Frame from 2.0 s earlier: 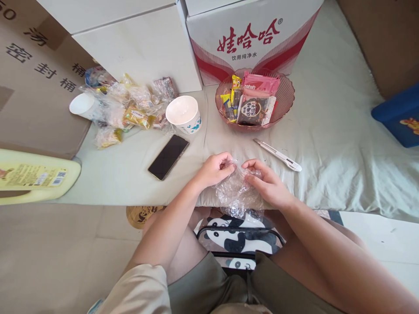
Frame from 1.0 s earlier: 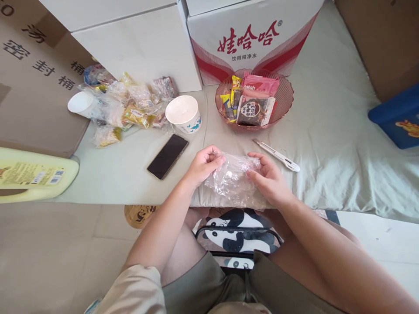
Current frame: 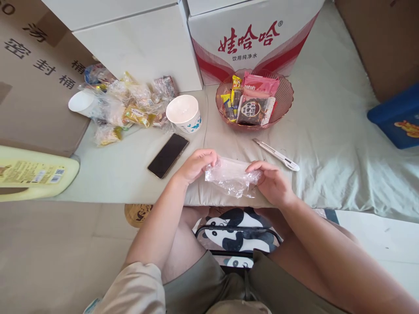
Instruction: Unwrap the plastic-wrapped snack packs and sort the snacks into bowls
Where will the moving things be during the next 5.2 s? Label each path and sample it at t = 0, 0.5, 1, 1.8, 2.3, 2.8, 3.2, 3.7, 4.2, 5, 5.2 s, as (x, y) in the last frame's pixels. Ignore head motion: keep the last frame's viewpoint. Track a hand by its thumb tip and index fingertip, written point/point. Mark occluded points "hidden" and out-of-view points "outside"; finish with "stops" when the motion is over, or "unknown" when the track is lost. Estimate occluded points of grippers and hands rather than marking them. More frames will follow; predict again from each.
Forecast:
clear plastic wrap: (231, 176) (237, 161) (246, 168) (166, 105) hidden hidden hidden hidden hidden hidden hidden
dark snack packet with white logo: (255, 110) (255, 110) (255, 110) (255, 110) (255, 110) (256, 110) (248, 68) (254, 89) (254, 114) stops
clear plastic wrap: (165, 87) (165, 87) (165, 87) (165, 87) (165, 87) (165, 87) (165, 87) (165, 87) (165, 87) (186, 128) (228, 159)
brown cookie packs: (165, 88) (165, 88) (165, 88) (165, 88) (165, 88) (165, 88) (165, 88) (165, 88) (165, 88) (177, 128) (216, 162)
left hand: (219, 160)/(213, 165) (224, 159)/(222, 153) (245, 169)/(243, 163) (170, 116)/(169, 112) (201, 117)/(199, 110) (247, 125)/(267, 101) (255, 88)/(252, 80) (252, 110)/(257, 87) (154, 91)/(152, 83) (185, 119)/(172, 106) (218, 163)/(212, 151)
right hand: (256, 168)/(249, 173) (245, 172)/(252, 172) (254, 167)/(247, 164) (255, 167)/(246, 172) (249, 166)/(248, 172) (246, 168)/(245, 171) (247, 167)/(246, 172) (242, 171)/(239, 175) (244, 172)/(242, 179) (260, 173)/(255, 171) (274, 165)/(274, 155)

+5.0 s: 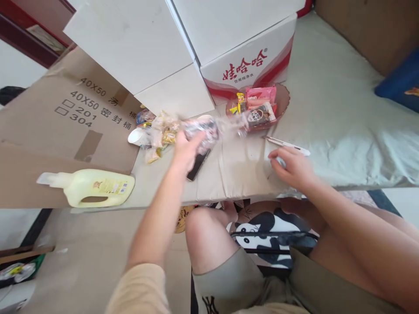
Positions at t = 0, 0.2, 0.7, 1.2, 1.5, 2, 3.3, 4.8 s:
white utility knife: (288, 146) (284, 143) (259, 144) (268, 149) (267, 155) (266, 147) (260, 152) (261, 146)
clear plastic wrap: (206, 132) (241, 150) (244, 152) (250, 153) (248, 152) (252, 149) (249, 149) (248, 149)
brown cookie packs: (200, 133) (232, 155) (236, 154) (249, 152) (244, 151) stops
left hand: (205, 125)/(196, 120) (233, 153)/(228, 148) (235, 150)/(235, 148) (254, 155)/(248, 147) (250, 153)/(241, 143) (255, 156)/(249, 143) (254, 154)/(249, 143) (252, 151)/(247, 143)
right hand: (271, 158)/(267, 158) (285, 152)/(284, 143) (256, 153)/(258, 150) (259, 157)/(260, 157) (256, 160)/(256, 158) (257, 154)/(260, 152) (255, 159)/(252, 157) (258, 154)/(254, 156)

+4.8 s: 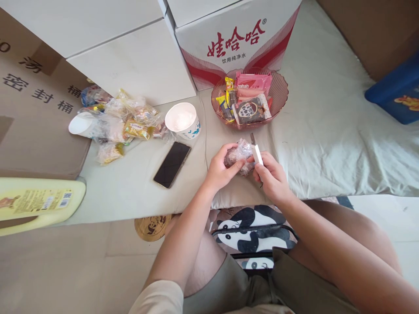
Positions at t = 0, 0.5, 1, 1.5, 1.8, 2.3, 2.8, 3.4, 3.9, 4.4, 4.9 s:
white utility knife: (258, 155) (256, 156) (254, 159) (256, 158) (256, 156) (249, 159) (272, 147) (281, 150) stops
clear plastic wrap: (241, 156) (241, 156) (240, 158) (236, 154) (228, 147) (227, 146) (228, 149) (239, 157) stops
brown cookie packs: (238, 157) (238, 157) (238, 159) (234, 155) (225, 148) (225, 148) (226, 150) (236, 158) (239, 159) stops
left hand: (246, 160)/(238, 147) (246, 160)/(239, 148) (244, 163)/(239, 149) (242, 158)/(233, 145) (231, 152)/(221, 138) (228, 152)/(216, 137) (228, 151)/(217, 139) (243, 160)/(236, 148) (241, 158)/(238, 149) (240, 158)/(239, 150) (228, 152)/(229, 153)
right hand: (254, 163)/(248, 165) (252, 164)/(247, 166) (250, 166)/(246, 167) (252, 166)/(249, 163) (258, 161)/(250, 158) (253, 164)/(245, 157) (276, 153)/(268, 144) (251, 167)/(247, 161) (254, 166)/(249, 164) (255, 165)/(249, 166) (264, 160)/(258, 162)

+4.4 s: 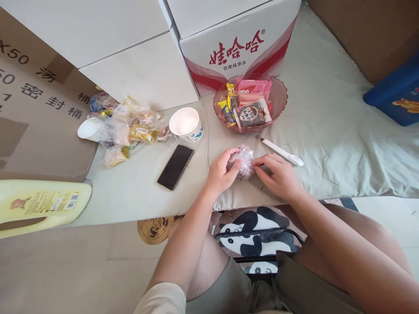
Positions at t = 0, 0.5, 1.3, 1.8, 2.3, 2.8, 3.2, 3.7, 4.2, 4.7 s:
clear plastic wrap: (243, 161) (243, 160) (243, 153) (246, 158) (240, 161) (249, 165) (226, 168) (231, 177) (238, 178) (237, 176)
brown cookie packs: (242, 162) (243, 161) (246, 157) (247, 161) (249, 163) (254, 171) (252, 171) (276, 165) (294, 158) (293, 120)
left hand: (242, 160)/(241, 152) (230, 154)/(232, 155) (212, 153)/(208, 152) (221, 154)/(213, 147) (208, 153)/(200, 152) (213, 151)/(215, 169) (181, 149)/(187, 163) (189, 152)/(189, 163) (195, 149)/(193, 159) (197, 152)/(194, 160)
right hand: (257, 167)/(251, 167) (265, 162)/(259, 164) (285, 148)/(281, 147) (258, 166)/(257, 159) (250, 188)/(249, 192) (247, 177)/(246, 156) (252, 179)/(249, 161) (271, 170)/(263, 159) (292, 157)/(274, 148) (279, 136)/(285, 117)

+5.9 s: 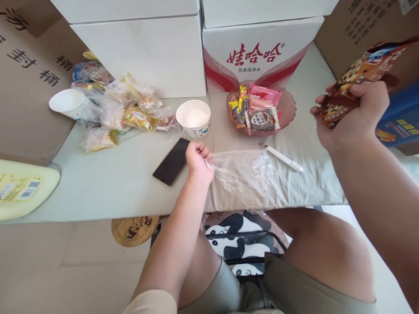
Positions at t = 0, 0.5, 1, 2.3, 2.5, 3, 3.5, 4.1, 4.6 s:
clear plastic wrap: (242, 173) (243, 178) (238, 180) (225, 177) (243, 182) (262, 171) (243, 174) (248, 200) (255, 196)
brown cookie packs: (357, 83) (285, 88) (276, 98) stops
left hand: (201, 143)/(197, 152) (200, 144)/(196, 152) (200, 143)/(195, 153) (207, 174)/(210, 177) (233, 196)/(225, 171) (234, 167)/(231, 169) (210, 166)/(205, 157) (231, 175)/(229, 159) (244, 174)/(241, 163)
right hand: (348, 91)/(340, 86) (277, 104)/(286, 88) (255, 154)/(252, 146) (255, 202)/(242, 186) (265, 183)/(264, 186) (290, 163)/(291, 165) (281, 171)/(278, 161) (274, 186)/(266, 167) (254, 210)/(255, 164)

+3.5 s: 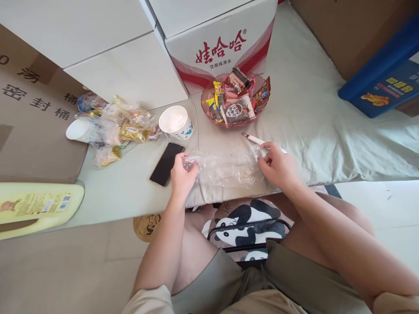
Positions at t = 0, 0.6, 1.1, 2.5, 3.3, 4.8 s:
clear plastic wrap: (226, 167) (230, 190) (235, 187) (234, 173) (235, 176) (233, 180)
left hand: (195, 164)/(190, 157) (212, 170)/(209, 155) (225, 167)/(221, 158) (228, 165)/(223, 160) (226, 165)/(222, 159) (223, 165)/(222, 163)
right hand: (261, 159)/(258, 150) (247, 175)/(242, 158) (231, 200)/(230, 157) (240, 169)/(246, 152) (241, 168)/(241, 167) (235, 179)/(233, 175)

